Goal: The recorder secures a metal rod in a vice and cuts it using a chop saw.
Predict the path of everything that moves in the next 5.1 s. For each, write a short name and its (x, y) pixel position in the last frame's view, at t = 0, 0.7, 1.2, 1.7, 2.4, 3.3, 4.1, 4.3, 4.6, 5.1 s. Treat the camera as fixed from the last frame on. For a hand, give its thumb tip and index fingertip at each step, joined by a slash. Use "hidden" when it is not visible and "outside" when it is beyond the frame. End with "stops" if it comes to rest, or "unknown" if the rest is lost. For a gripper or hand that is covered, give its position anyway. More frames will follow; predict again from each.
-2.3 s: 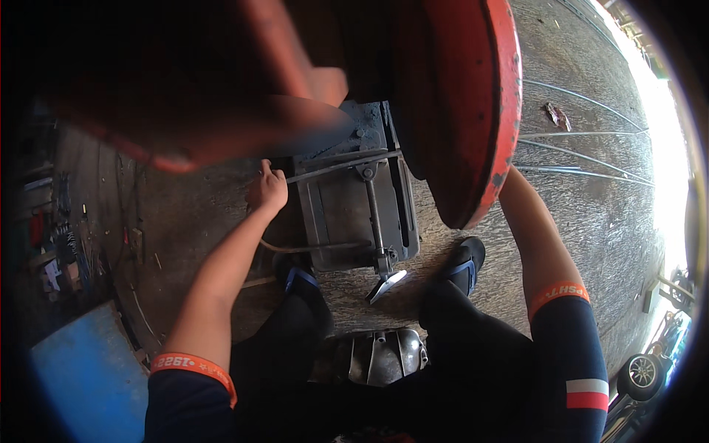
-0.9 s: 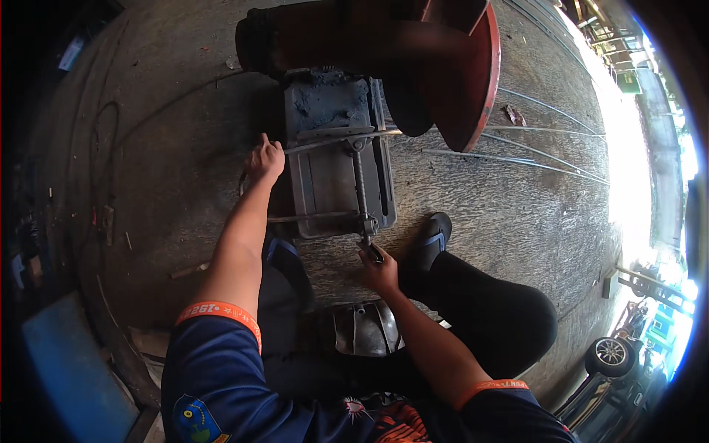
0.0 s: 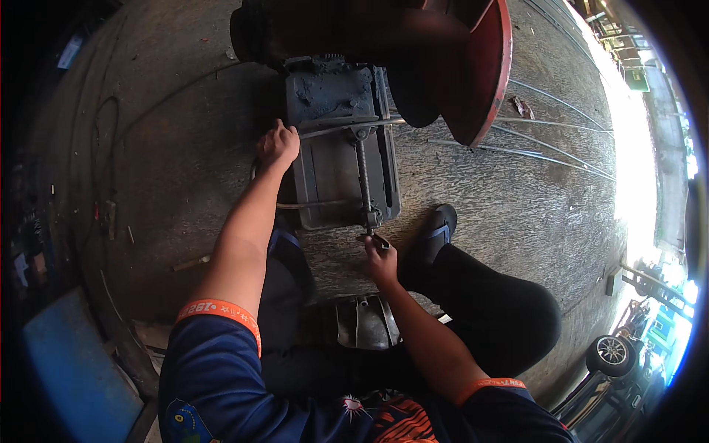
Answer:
U-bent metal rod: (312, 134) (311, 137) (311, 135) (312, 137) (312, 136) (293, 139) stops
left hand: (288, 126)/(276, 121) (287, 122)/(269, 115) (287, 121)/(271, 116) (285, 123)/(270, 117) (285, 123)/(272, 119) (350, 228)/(351, 227) (374, 230)/(382, 232) (365, 221)/(374, 223) (359, 227)/(368, 224) (350, 220)/(361, 220)
right hand: (367, 240)/(370, 240) (371, 240)/(368, 238) (368, 240)/(370, 237) (372, 238)/(371, 239) (378, 228)/(362, 233) (352, 228)/(376, 219) (359, 232)/(370, 229) (363, 236)/(365, 234) (367, 242)/(365, 239) (377, 244)/(375, 240)

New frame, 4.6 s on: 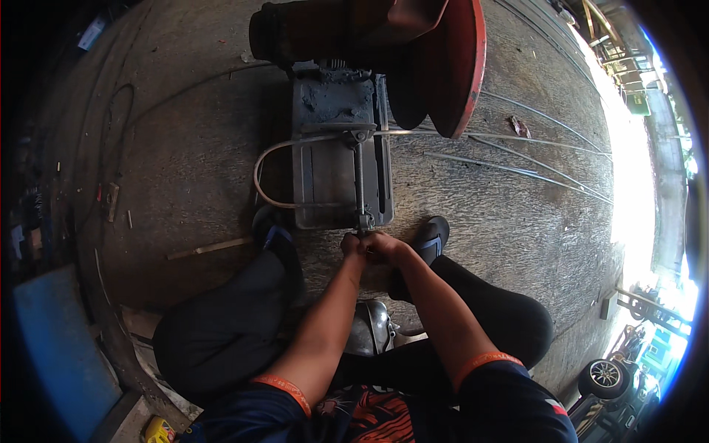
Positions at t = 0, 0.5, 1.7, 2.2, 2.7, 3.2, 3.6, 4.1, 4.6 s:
red chop saw head: (404, 35) (404, 35) (404, 35) (404, 35) (397, 34) (391, 42) (389, 30) (393, 56) (400, 66)
U-bent metal rod: (295, 142) (295, 142) (295, 142) (295, 142) (295, 142) (295, 142) (291, 142) (287, 143) (256, 190)
left hand: (352, 234)/(362, 232) (344, 227)/(355, 228) (342, 227)/(352, 219) (322, 226)/(324, 225) outside outside outside (403, 4)/(386, 4) (417, 20)/(396, 25)
right hand: (358, 246)/(357, 244) (368, 249)/(366, 245) (398, 217)/(394, 220) (394, 236)/(390, 233) (357, 229)/(351, 229) (376, 241)/(380, 242) (416, 139)/(416, 132) (417, 141)/(415, 125) outside

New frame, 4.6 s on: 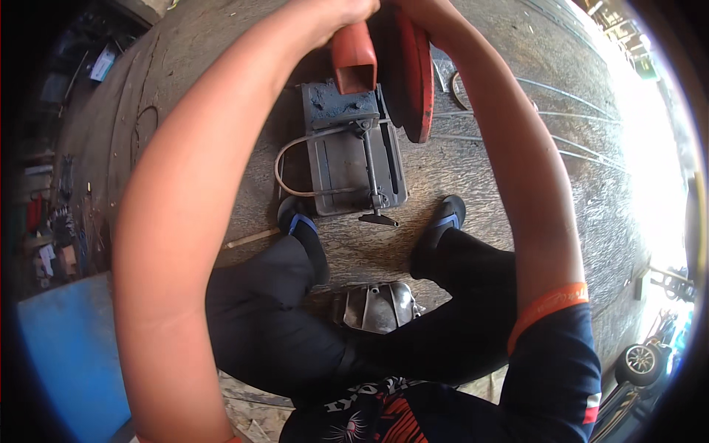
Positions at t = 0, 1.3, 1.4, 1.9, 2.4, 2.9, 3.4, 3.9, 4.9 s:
red chop saw head: (379, 55) (369, 94) (367, 95) (369, 100) (370, 106) stops
left hand: (371, 14)/(359, 22) (379, 135)/(334, 95) (380, 137)/(332, 97) (381, 158)/(360, 146) (385, 168)/(363, 148) (385, 168)/(363, 149) (385, 170)/(362, 149) (384, 171)/(362, 146) (386, 171)/(361, 152)
right hand: outside (399, 93)/(417, 56) (398, 96)/(416, 59) (401, 108)/(416, 74) (403, 116)/(419, 83) stops

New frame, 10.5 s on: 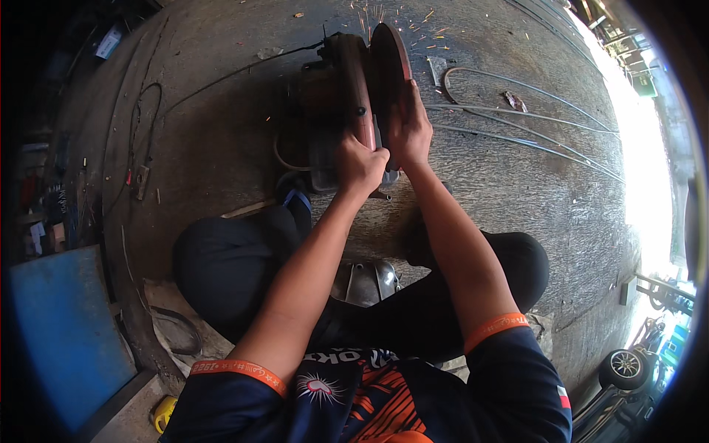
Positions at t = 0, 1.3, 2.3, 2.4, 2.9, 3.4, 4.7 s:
red chop saw head: (368, 97) (386, 57) (363, 76) (363, 81) (364, 89) (368, 95) (355, 21)
left hand: (380, 149)/(361, 131) (383, 43)/(378, 45) (379, 103)/(364, 114) (380, 113)/(364, 123) (379, 136)/(358, 125) (380, 147)/(361, 132) outside

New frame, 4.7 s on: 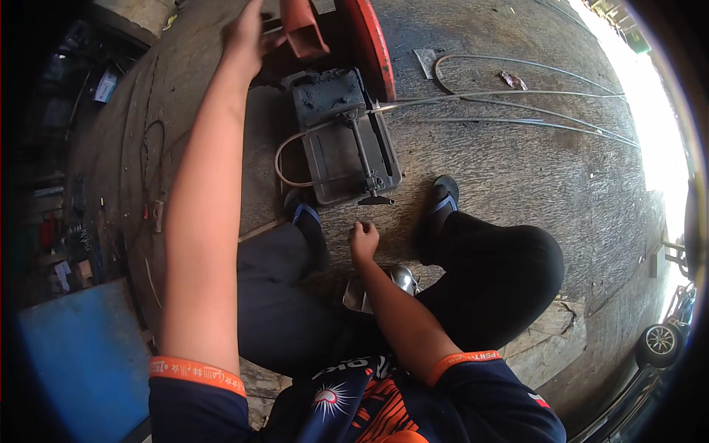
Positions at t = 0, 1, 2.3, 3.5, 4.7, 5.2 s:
red chop saw head: (327, 31) (316, 45) (352, 60) (356, 100) (354, 102) (349, 95)
U-bent metal rod: (301, 134) (297, 137) (267, 168) (267, 168) (267, 168) (286, 144)
left hand: (264, 3)/(269, 14) (277, 178)/(282, 178) (347, 69)/(339, 79) (374, 171)/(347, 142) (376, 170)/(350, 139) (280, 174)/(293, 184)
right hand: (359, 222)/(358, 223) (358, 207)/(357, 212) (372, 64)/(382, 30) (388, 144)/(403, 108) (388, 145)/(404, 106) (387, 131)/(395, 79)

